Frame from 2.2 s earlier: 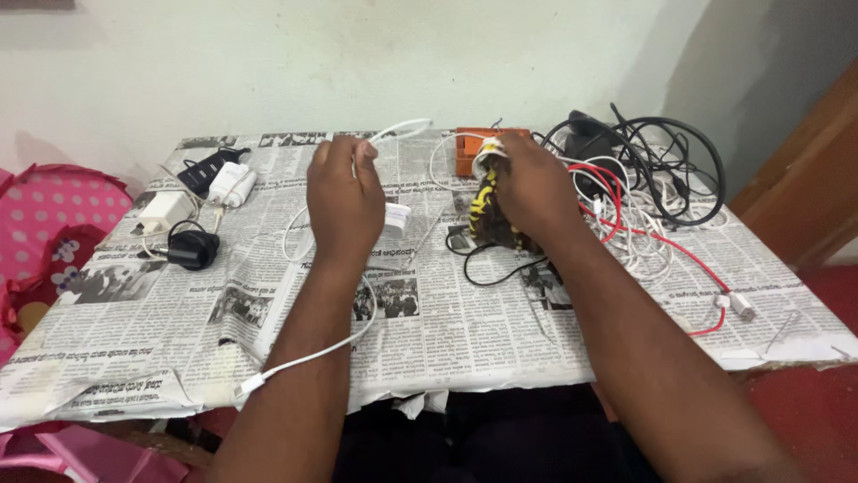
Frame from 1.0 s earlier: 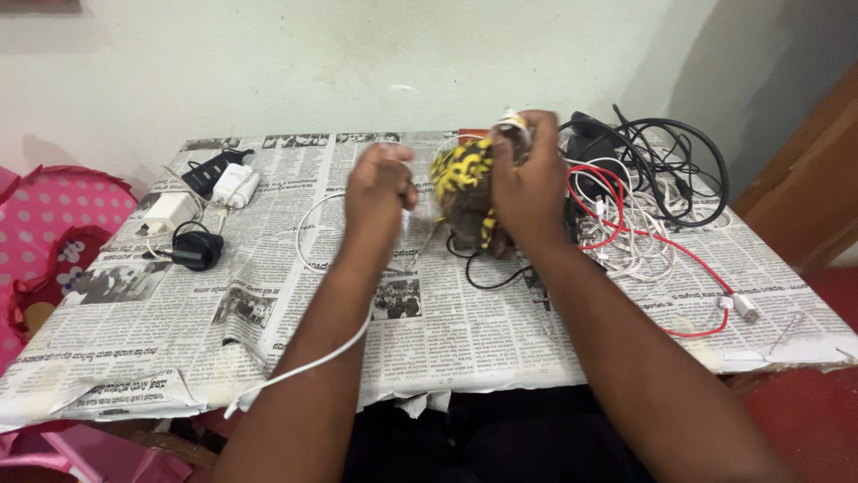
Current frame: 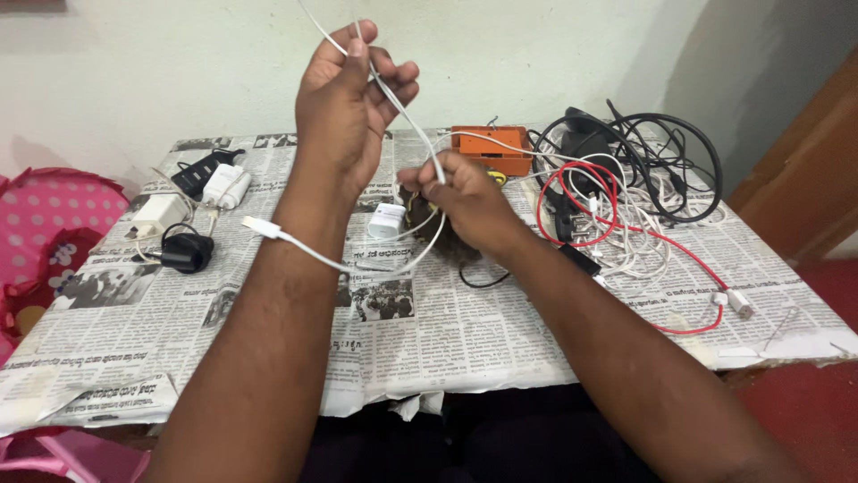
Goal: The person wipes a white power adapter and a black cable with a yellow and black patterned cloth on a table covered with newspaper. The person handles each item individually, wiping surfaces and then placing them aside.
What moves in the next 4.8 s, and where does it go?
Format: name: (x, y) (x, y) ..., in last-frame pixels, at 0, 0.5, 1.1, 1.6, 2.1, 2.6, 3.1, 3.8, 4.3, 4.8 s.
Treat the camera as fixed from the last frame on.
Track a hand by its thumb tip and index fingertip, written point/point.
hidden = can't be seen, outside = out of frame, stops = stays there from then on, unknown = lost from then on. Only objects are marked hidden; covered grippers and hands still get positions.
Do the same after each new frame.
white USB cable: (399, 107) (370, 120) (392, 121) (396, 182) (361, 201) (393, 236) (375, 224) (397, 253) (370, 176) (350, 192)
yellow and black patterned cloth: (449, 225) (449, 225) (449, 225) (449, 225) (421, 205) (426, 172) (398, 215) (417, 181) (374, 221) (363, 257)
left hand: (360, 41)/(374, 30) (121, 75)/(243, 26) (352, 139)/(372, 150) (370, 141)/(390, 148) (366, 148)/(380, 149) (383, 151)/(440, 164) (349, 147)/(381, 155) (393, 152)/(435, 165) (328, 138)/(383, 154) (276, 146)/(333, 150)
right hand: (427, 181)/(425, 179) (501, 131)/(487, 145) (462, 155)/(444, 161) (410, 198)/(411, 204) (426, 195)/(432, 161) (449, 169)/(458, 119) (416, 233)/(402, 203) (443, 183)/(444, 134) (416, 225)/(407, 218) (390, 277)/(383, 242)

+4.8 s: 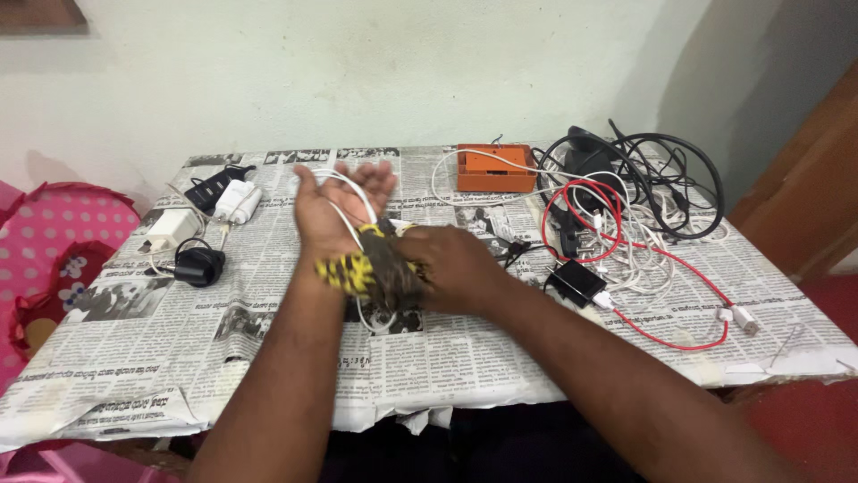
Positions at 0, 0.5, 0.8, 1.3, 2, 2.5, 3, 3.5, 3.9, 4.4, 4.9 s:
white USB cable: (359, 208) (369, 213) (366, 223) (406, 170) (405, 165) (431, 180) (403, 184) (466, 271) (462, 245) (463, 266) (446, 282)
yellow and black patterned cloth: (375, 271) (424, 224) (440, 226) (446, 223) (449, 219) (465, 224) (488, 221) (546, 205) stops
white power adapter: (399, 228) (399, 228) (399, 228) (399, 228) (409, 232) (412, 234) (357, 203) (375, 205) (391, 208) (393, 193) (385, 210)
left hand: (289, 163)/(344, 167) (271, 172)/(332, 168) (332, 154)/(325, 152) (416, 194)/(394, 164) (428, 257)/(421, 177) (437, 230)/(390, 173) (335, 164)/(363, 170) (464, 235)/(458, 235) (427, 202)/(408, 203) (382, 183)/(386, 168) (387, 193)/(385, 181)
right hand: (399, 291)/(392, 257) (407, 249)/(417, 175) (429, 269)/(437, 213) (467, 205)/(459, 175) (427, 226)/(430, 179) (499, 191)/(479, 176) (524, 178)/(519, 179) (437, 193)/(444, 149) (463, 174)/(465, 154) (442, 198)/(440, 190) (445, 195)/(431, 192)

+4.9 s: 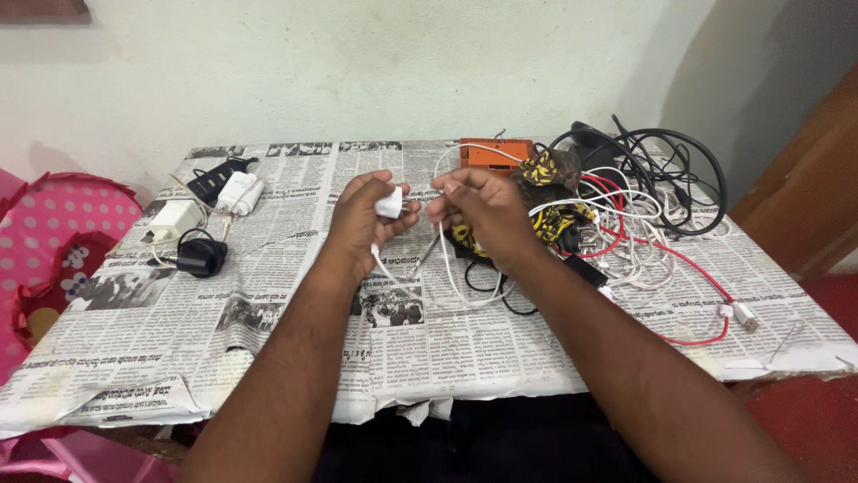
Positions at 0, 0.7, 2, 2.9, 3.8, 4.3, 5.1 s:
white USB cable: (449, 275) (458, 281) (465, 277) (465, 286) (449, 177) (413, 196) (466, 165)
white power adapter: (389, 203) (411, 211) (393, 195) (418, 221) (403, 181) (406, 162) (431, 215)
left hand: (390, 185)/(389, 174) (432, 200)/(437, 194) (434, 210)/(401, 190) (405, 217)/(422, 202) (416, 189)/(400, 168) (384, 167)/(400, 157) (433, 210)/(429, 206)
right hand: (449, 188)/(435, 185) (442, 204)/(445, 181) (438, 202)/(436, 188) (427, 224)/(430, 217) (438, 197)/(430, 173) (428, 212)/(423, 228) (460, 187)/(476, 187)

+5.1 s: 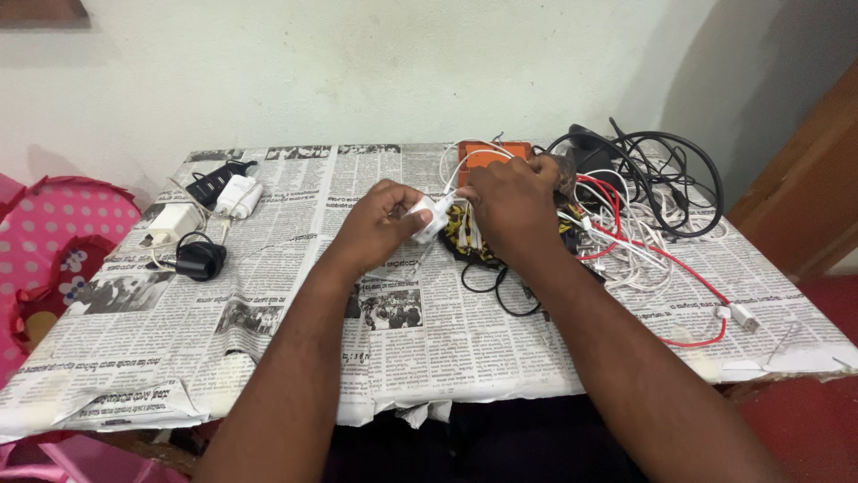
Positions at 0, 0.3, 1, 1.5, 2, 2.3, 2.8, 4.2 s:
white USB cable: (463, 168) (462, 169) (414, 201) (419, 192) (424, 153) (492, 134) (419, 176) (432, 372)
yellow and black patterned cloth: (489, 228) (489, 228) (489, 228) (489, 228) (498, 206) (512, 195) (522, 207) (522, 207)
white power adapter: (428, 217) (425, 216) (360, 165) (316, 168) (268, 185) (257, 183) (297, 156) (416, 181)
left hand: (430, 213)/(426, 208) (432, 224)/(426, 201) (359, 162)/(353, 154) (303, 162)/(308, 163) (253, 185)/(275, 184) (236, 184)/(255, 182) (284, 157)/(289, 160) (404, 177)/(408, 167)
right hand: (457, 190)/(473, 190) (450, 191)/(464, 194) (420, 229)/(423, 199) (457, 202)/(451, 195) (523, 140)/(532, 146) (592, 109)/(597, 123) (482, 194)/(478, 171) (425, 218)/(422, 232)

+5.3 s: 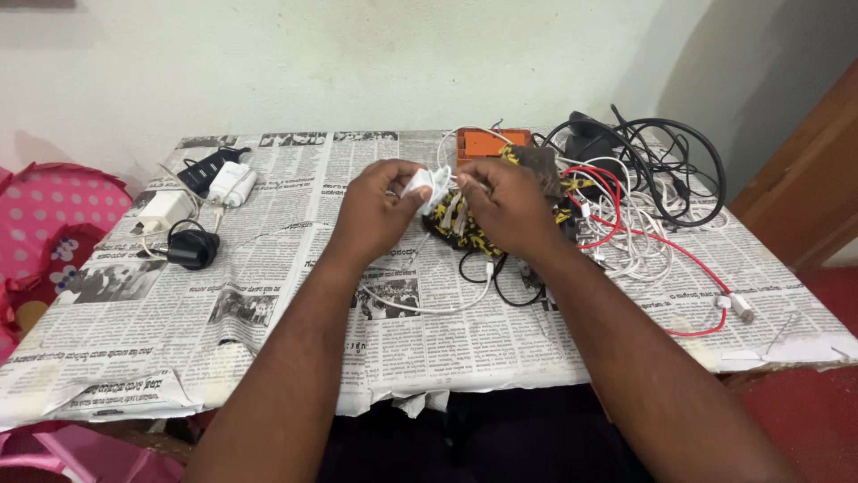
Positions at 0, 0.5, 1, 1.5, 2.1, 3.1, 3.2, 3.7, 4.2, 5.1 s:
white USB cable: (422, 309) (406, 193) (453, 179) (447, 195) (373, 187) (422, 172) (433, 173) (444, 206) (389, 159) (439, 202)
white power adapter: (425, 188) (396, 151) (429, 210) (425, 202) (323, 143) (417, 182) (427, 194) (433, 205) (377, 151) (435, 206)
left hand: (426, 192)/(422, 175) (374, 150)/(388, 147) (423, 190)/(434, 197) (437, 210)/(435, 178) (302, 143)/(322, 142) (399, 168)/(416, 168) (411, 177)/(426, 175) (436, 207)/(435, 192) (361, 148)/(362, 140) (426, 197)/(435, 191)
right hand: (459, 181)/(458, 177) (413, 215)/(406, 232) (456, 184)/(463, 178) (454, 176)/(466, 174) (423, 221)/(428, 223) (426, 206)/(425, 207) (439, 203)/(435, 194) (457, 192)/(459, 187) (418, 216)/(405, 223) (457, 185)/(463, 181)

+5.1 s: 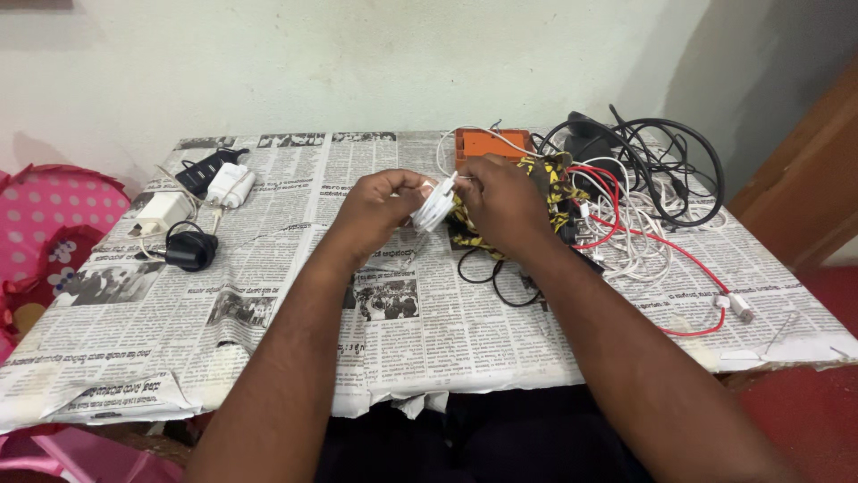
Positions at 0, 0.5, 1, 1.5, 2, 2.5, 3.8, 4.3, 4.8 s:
white USB cable: (437, 201) (417, 170) (396, 170) (405, 177) (406, 185) stops
white power adapter: (433, 205) (406, 173) (406, 168) (415, 181) (414, 192) (411, 193) (418, 195) (415, 190) (410, 189)
left hand: (424, 197)/(433, 190) (403, 170)/(394, 162) (385, 166)/(391, 152) (396, 167)/(417, 154) (413, 169)/(418, 166) (406, 162)/(419, 158) (408, 162)/(423, 155) (394, 160)/(411, 153) (392, 154)/(411, 151)
right hand: (456, 185)/(461, 180) (445, 183)/(427, 189) (414, 216)/(411, 233) (435, 203)/(453, 184) (431, 211)/(451, 191) (432, 197)/(435, 191) (434, 204)/(435, 196) (425, 220)/(428, 188) (428, 211)/(424, 183)

